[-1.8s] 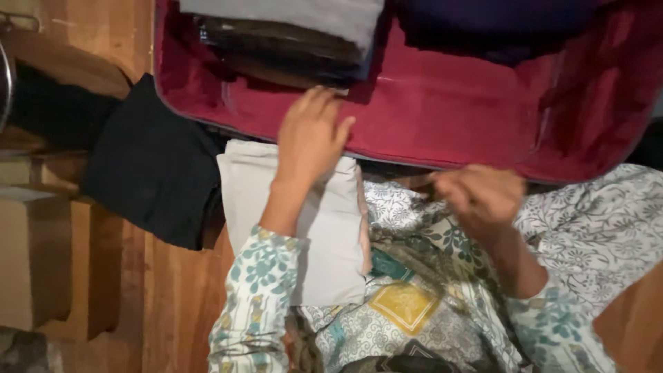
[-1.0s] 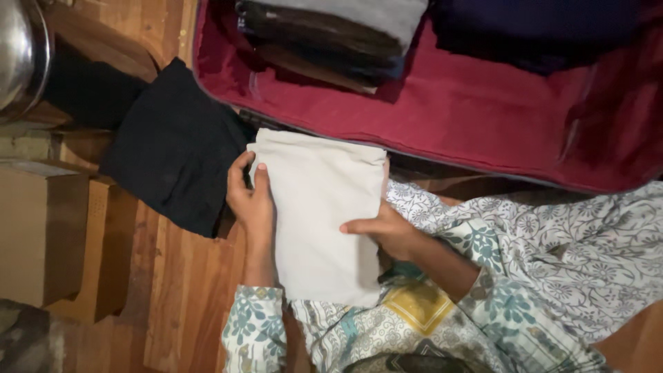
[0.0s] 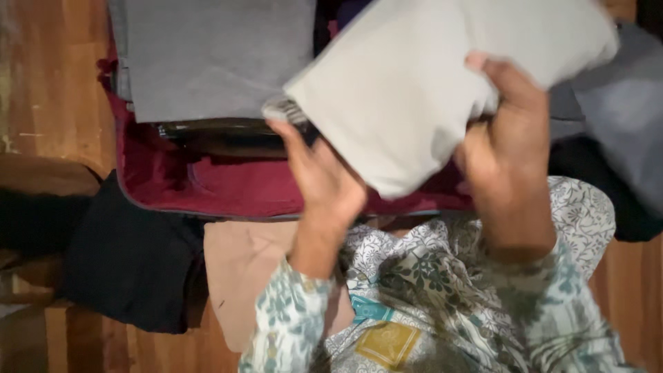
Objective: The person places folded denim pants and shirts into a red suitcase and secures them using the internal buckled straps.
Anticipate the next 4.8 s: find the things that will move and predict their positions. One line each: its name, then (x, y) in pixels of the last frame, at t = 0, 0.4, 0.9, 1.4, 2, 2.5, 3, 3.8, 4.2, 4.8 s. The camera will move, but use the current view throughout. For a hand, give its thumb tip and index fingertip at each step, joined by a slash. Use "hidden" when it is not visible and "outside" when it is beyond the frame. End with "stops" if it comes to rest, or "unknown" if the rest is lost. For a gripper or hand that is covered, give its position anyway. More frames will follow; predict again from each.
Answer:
off-white folded pants: (435, 78) (452, 42) (402, 79) (429, 137) (377, 199) (406, 192) (424, 42) (418, 18) (427, 21) outside
left hand: (269, 125)/(348, 92) (292, 63)/(358, 35) (391, 71)/(363, 33) (434, 176)/(456, 161) (313, 207)/(297, 187) (318, 184)/(327, 169) (332, 72)/(321, 17) (372, 25)/outside (395, 48)/(381, 3) (376, 24)/outside
right hand: (486, 58)/(480, 42) (511, 9)/outside (469, 112)/(464, 105) (576, 96)/(476, 89) (480, 168)/(457, 133) (493, 193)/(480, 145) (525, 34)/outside (494, 10)/outside (495, 20)/outside outside

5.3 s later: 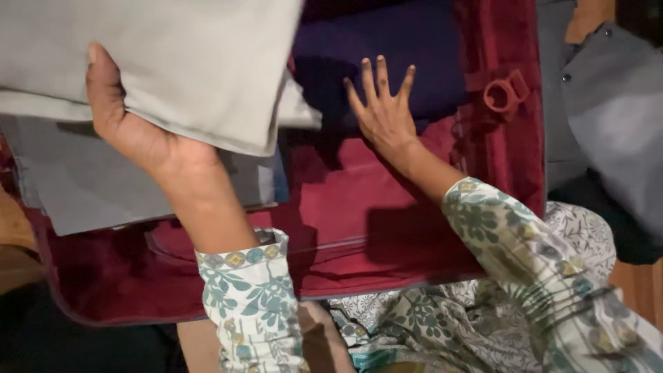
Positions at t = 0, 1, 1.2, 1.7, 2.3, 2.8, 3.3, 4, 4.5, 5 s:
off-white folded pants: (166, 62) (173, 68) (171, 71) (170, 69) (362, 123) (392, 137) (377, 78) (361, 60) (354, 56) (341, 69)
navy folded garment: (378, 67) (367, 126) (355, 108) (370, 103) (380, 117) (395, 141) stops
left hand: (91, 53)/(112, 30) (120, 51)/(134, 31) (123, 54)/(138, 33) (129, 63)/(142, 40) (336, 151)/(346, 101) (359, 172)/(369, 134) (295, 59)/(268, 26) (265, 29)/outside (327, 116)/(367, 67) (357, 123)/(369, 86)
right hand: (363, 109)/(345, 76) (394, 101)/(374, 61) (380, 85)/(380, 41) (344, 143)/(340, 93) (452, 86)/(446, 11) (437, 125)/(428, 85) (456, 20)/outside (410, 29)/outside (411, 33)/(435, 8) (412, 57)/outside

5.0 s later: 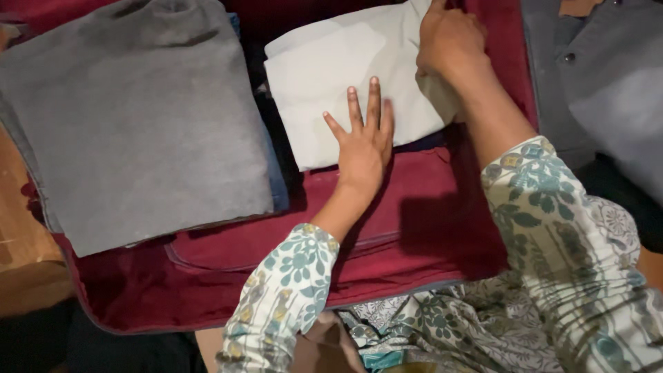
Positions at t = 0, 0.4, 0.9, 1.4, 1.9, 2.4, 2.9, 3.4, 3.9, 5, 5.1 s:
off-white folded pants: (357, 85) (359, 85) (348, 76) (348, 72) (349, 72) (348, 79) stops
peach folded garment: (316, 345) (316, 345) (316, 345) (316, 345) (316, 345) (316, 345) (316, 345) (316, 345) outside outside outside
left hand: (375, 134)/(385, 98) (367, 136)/(396, 100) (358, 112)/(379, 72) (353, 109)/(376, 71) (349, 118)/(374, 72) (347, 122)/(373, 80) (333, 180)/(325, 125) (247, 316)/(236, 289) (243, 336)/(242, 321) (268, 281)/(283, 259) (292, 261)/(321, 235)
right hand: (424, 67)/outside (432, 69)/outside (400, 71)/(395, 29) (401, 99)/(387, 35) (392, 129)/(365, 43) (389, 127)/(367, 49) (386, 125)/(355, 87) (380, 250)/(368, 214) outside/(339, 343) outside/(408, 320) outside/(432, 285)

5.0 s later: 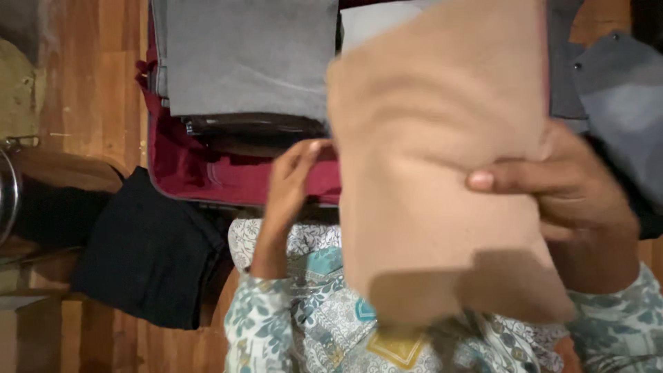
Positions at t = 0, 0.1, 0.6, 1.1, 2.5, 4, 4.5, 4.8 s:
peach folded garment: (443, 166) (462, 131) (502, 88) (408, 123) (437, 30) (444, 26) stops
left hand: (315, 147)/(327, 143) (341, 130)/(364, 129) (330, 138)/(396, 101) (396, 111)/(393, 61) (398, 10)/outside outside (430, 3)/outside (429, 5)/outside
right hand: (461, 174)/(438, 134) (482, 146)/(468, 89) (502, 111)/(520, 72) (592, 101)/(482, 104) (483, 11)/outside unknown

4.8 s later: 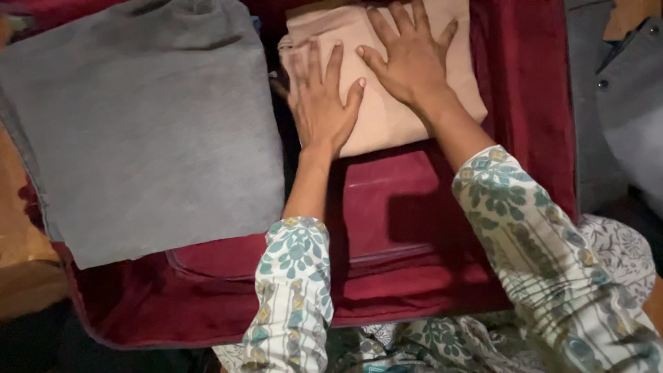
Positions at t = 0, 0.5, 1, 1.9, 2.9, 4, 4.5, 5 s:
peach folded garment: (381, 75) (381, 110) stops
left hand: (362, 82)/(338, 42) (343, 110)/(312, 80) (367, 253)/(352, 221) (360, 285)/(338, 275) (354, 280)/(336, 271) (344, 284)/(324, 259) (347, 281)/(327, 259) (451, 251)/(432, 224)
right hand: (359, 52)/(372, 7) (346, 98)/(349, 49) (420, 229)/(392, 197) (407, 265)/(403, 242) (403, 234)/(385, 240) (377, 248)/(365, 237) (383, 254)/(398, 260) (527, 263)/(524, 268)

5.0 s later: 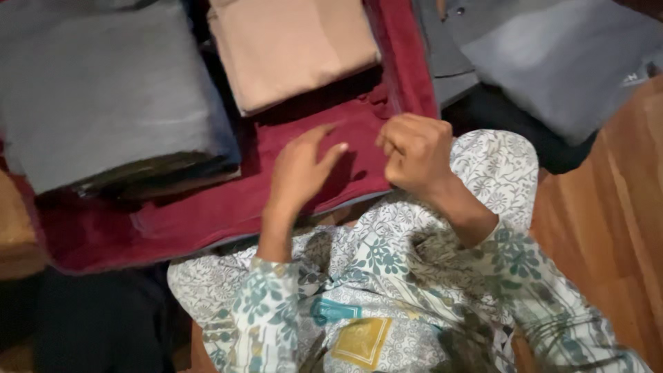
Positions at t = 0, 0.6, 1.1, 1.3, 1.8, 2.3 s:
gray denim shirt with snap buttons: (559, 60) (555, 50) (576, 40) (620, 58) (403, 76) (288, 162)
left hand: (342, 146)/(330, 126) (362, 148)/(352, 135) (362, 150)/(351, 137) (361, 152)/(350, 139) (353, 101)/(385, 93) (272, 87)/(296, 77)
right hand: (395, 143)/(390, 145) (499, 87)/(537, 31) (541, 61)/(545, 22) (571, 57)/(573, 2) (388, 186)/(353, 153) (422, 111)/(406, 95)

